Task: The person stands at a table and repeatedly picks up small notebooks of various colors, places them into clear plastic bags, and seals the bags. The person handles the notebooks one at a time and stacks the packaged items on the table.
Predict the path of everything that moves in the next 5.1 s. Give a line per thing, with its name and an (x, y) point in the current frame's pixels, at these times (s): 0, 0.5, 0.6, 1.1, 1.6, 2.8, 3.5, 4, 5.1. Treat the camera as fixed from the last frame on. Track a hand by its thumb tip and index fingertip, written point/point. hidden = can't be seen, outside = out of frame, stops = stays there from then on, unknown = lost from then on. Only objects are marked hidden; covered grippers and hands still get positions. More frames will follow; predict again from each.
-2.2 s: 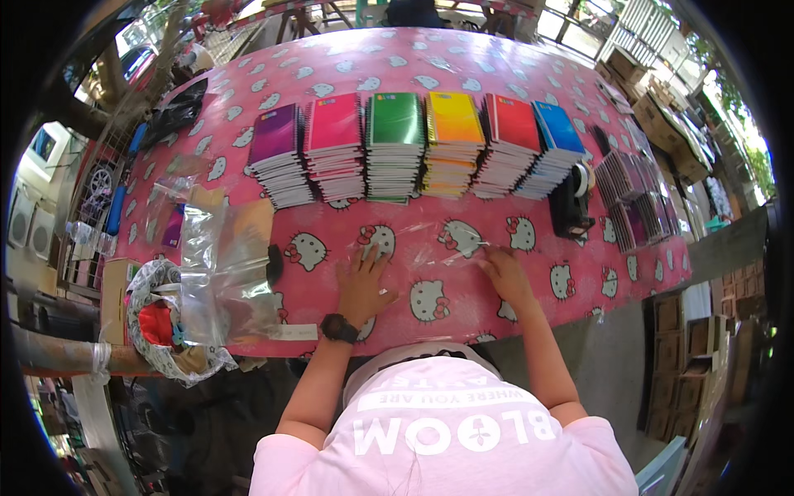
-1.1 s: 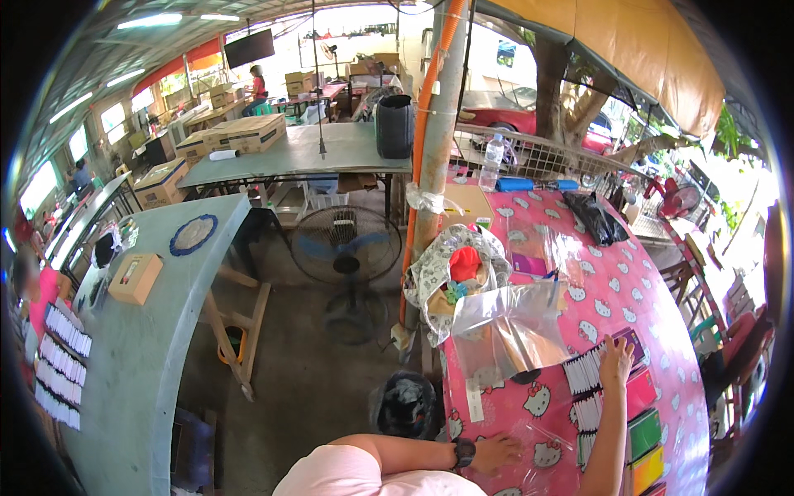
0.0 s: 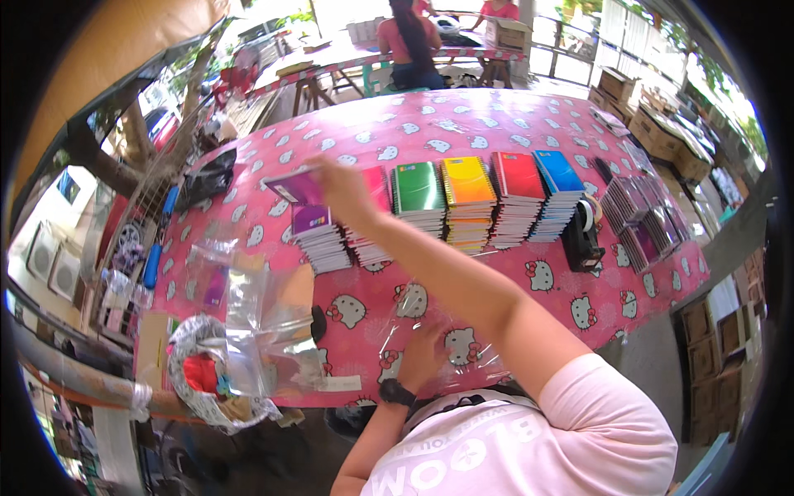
purple spiral notebooks: (295, 187) (435, 318) (450, 329) (442, 340) (433, 325) hidden hidden hidden hidden
pink spiral notebooks: (372, 188) (372, 188) (372, 188) (463, 312) (459, 335) hidden hidden hidden hidden
green spiral notebooks: (418, 187) (418, 187) (418, 187) (418, 187) (429, 177) (459, 336) (460, 334) (475, 342) (478, 338)
yellow spiral notebooks: (468, 180) (468, 180) (468, 180) (468, 180) (468, 180) (468, 180) (473, 181) (451, 327) (463, 317)
red spiral notebooks: (519, 175) (519, 175) (519, 175) (519, 175) (519, 175) (519, 175) (519, 175) (519, 175) (451, 328)
left hand: (450, 351)/(447, 323) (419, 314)/(420, 301) (438, 324)/(440, 316) (439, 315)/(447, 318) (446, 333)/(442, 326) (449, 330)/(439, 320) (447, 323)/(441, 317) (446, 330)/(438, 322) (444, 330)/(438, 322)
right hand: (314, 178)/(307, 163) (414, 235)/(414, 224) (373, 205)/(372, 194) (457, 285)/(447, 281) (420, 210)/(405, 201) (469, 207)/(464, 190) (475, 186)/(465, 176) (485, 315)/(490, 305) (537, 230)/(542, 227)

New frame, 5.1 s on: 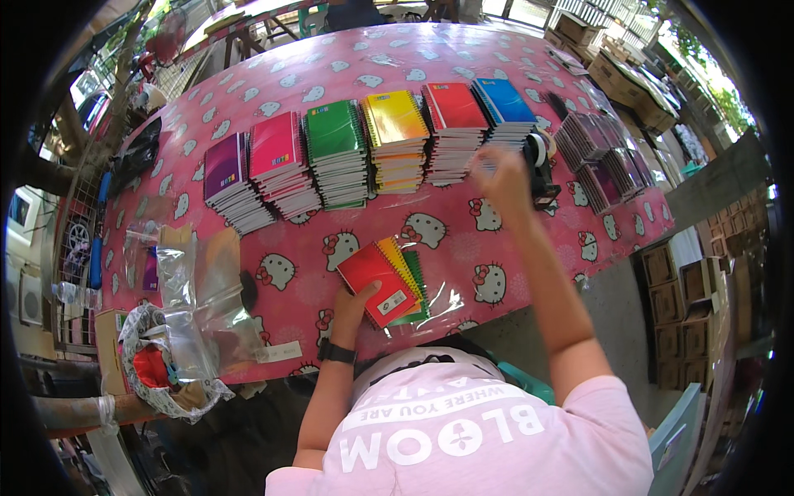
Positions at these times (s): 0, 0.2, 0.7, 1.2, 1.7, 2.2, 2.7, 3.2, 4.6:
green spiral notebooks: (414, 288) (417, 287) (418, 286) (412, 315) hidden hidden hidden hidden hidden
blue spiral notebooks: (504, 100) (503, 96) (536, 121) (404, 266) (407, 287) (401, 293) (396, 279) (386, 260) (383, 258)
clear plastic wrapper: (424, 283) (424, 283) (424, 283) (424, 283) (424, 283) (424, 283) (424, 283) (424, 283) (392, 271)
left hand: (377, 282)/(371, 272) (379, 280)/(371, 271) (367, 272)/(369, 269) (376, 271)/(375, 267) (401, 308)/(374, 251) (403, 302)/(376, 262) (398, 287)/(371, 255) (372, 254)/(346, 244) (358, 259)/(354, 248)
right hand: (471, 163)/(478, 160) (500, 112)/(512, 104) (566, 129)/(556, 115) (427, 284)/(429, 261) (428, 298)/(426, 239) (408, 301)/(405, 247) (409, 291)/(409, 242) (454, 255)/(459, 242) (398, 257)/(403, 242)

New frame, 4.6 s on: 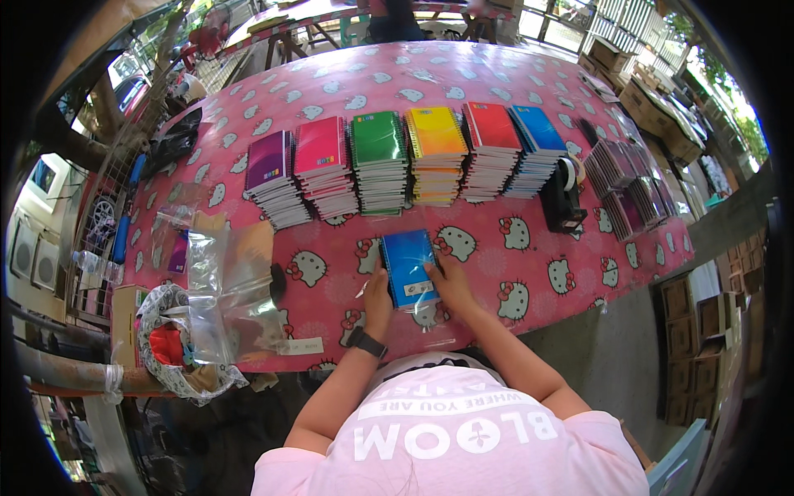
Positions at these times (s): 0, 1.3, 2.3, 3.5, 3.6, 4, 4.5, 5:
clear plastic wrapper: (418, 278) (391, 278) (422, 293) (414, 279) (416, 279) (430, 274) (436, 275) (429, 280)
left hand: (385, 266)/(381, 255) (353, 284)/(341, 270) (393, 245)/(390, 226) (413, 288)/(402, 252) (417, 285)/(410, 248) (416, 291)/(409, 249) (413, 290)/(406, 249) (418, 288)/(401, 235)
right hand: (424, 267)/(429, 253) (419, 277)/(413, 245) (400, 256)/(406, 257) (414, 300)/(410, 239) (413, 297)/(410, 234) (482, 257)/(486, 223) (575, 204)/(585, 195) (441, 237)/(442, 229)

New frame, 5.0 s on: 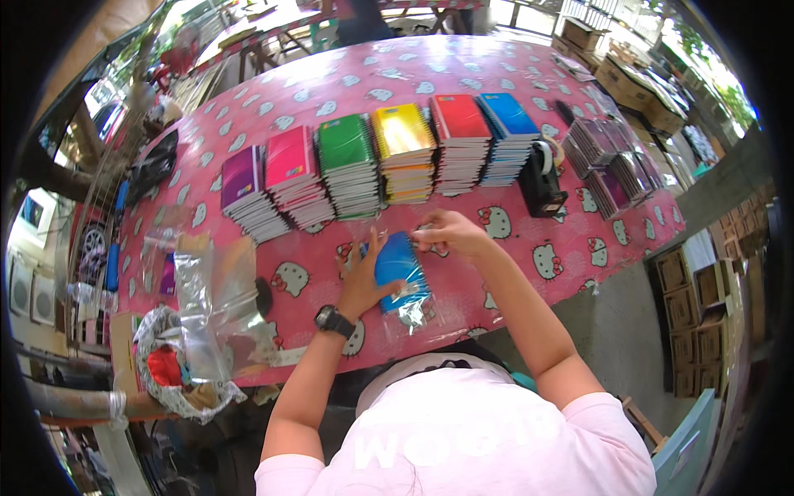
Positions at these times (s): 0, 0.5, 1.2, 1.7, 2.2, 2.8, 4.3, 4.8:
left hand: (402, 287)/(379, 236) (385, 291)/(353, 259) (411, 295)/(375, 245) (389, 322)/(369, 284) (384, 328)/(401, 285) (387, 325)/(409, 284) (408, 299)/(400, 269) (379, 243)/(375, 229)
right hand: (418, 234)/(420, 225) (438, 269)/(439, 251) (414, 293)/(415, 231) (442, 305)/(430, 271) (440, 314)/(401, 303) (556, 185)/(562, 189) (421, 269)/(418, 253) (407, 247)/(400, 217)

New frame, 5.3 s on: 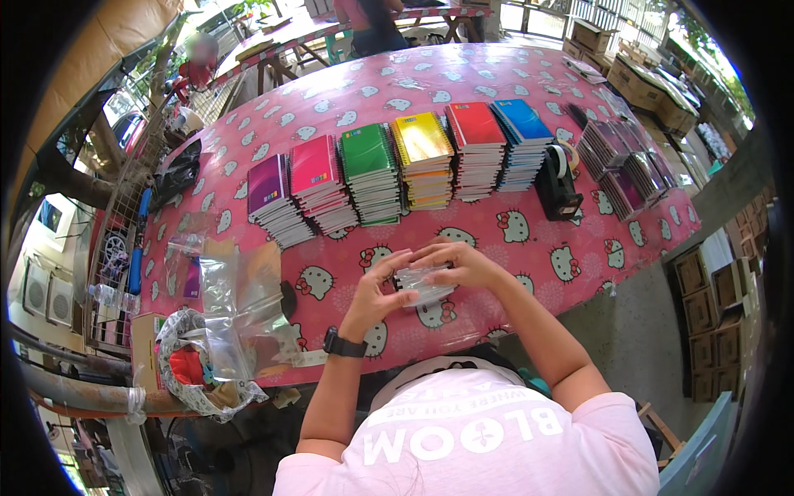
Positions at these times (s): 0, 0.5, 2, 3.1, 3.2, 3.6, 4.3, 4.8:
blue spiral notebooks: (424, 283) (423, 283) (420, 292) (451, 259) (449, 243) (449, 278) (442, 273) (438, 278)
clear plastic wrapper: (424, 280) (422, 280) (421, 289) (453, 263) (461, 255) (450, 279) (441, 269) (438, 276)
left hand: (420, 298)/(409, 248) (424, 295)/(422, 282) (445, 323)/(431, 280) (454, 289)/(424, 232) (451, 296)/(407, 241) (448, 290)/(404, 237) (441, 302)/(443, 291) (418, 324)/(442, 288)
right hand: (430, 286)/(414, 265) (433, 300)/(434, 287) (535, 223)/(534, 228) (486, 293)/(480, 286) (481, 302)/(470, 282) (460, 265)/(454, 251) (476, 302)/(466, 283) (477, 319)/(450, 299)

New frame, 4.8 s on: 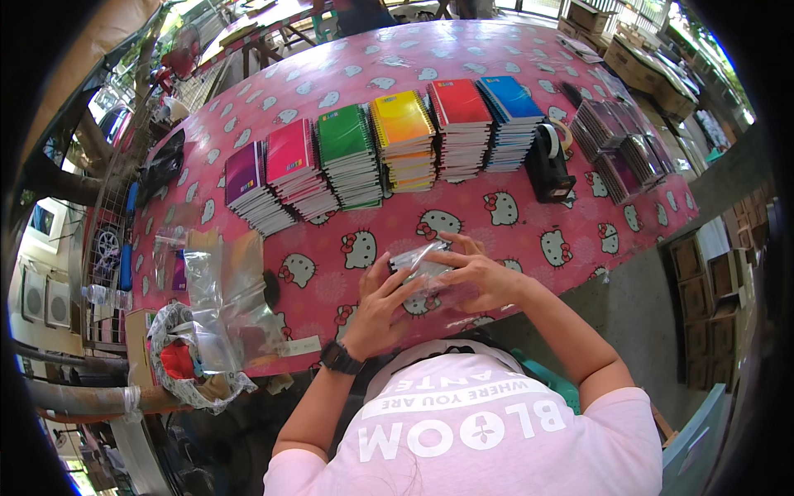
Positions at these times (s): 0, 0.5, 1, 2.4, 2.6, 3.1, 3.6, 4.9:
left hand: (399, 313)/(422, 277) (394, 292)/(390, 285) (400, 313)/(431, 279) (408, 310)/(437, 280) (407, 313)/(437, 277) (414, 257)/(411, 249) (409, 265)/(410, 248) (418, 274)/(396, 244)
right hand: (460, 307)/(431, 288) (466, 311)/(426, 291) (466, 315)/(425, 297) (434, 257)/(446, 256) (426, 265)/(450, 244) (420, 235)/(411, 227) (423, 253)/(418, 245) (427, 283)/(437, 262)

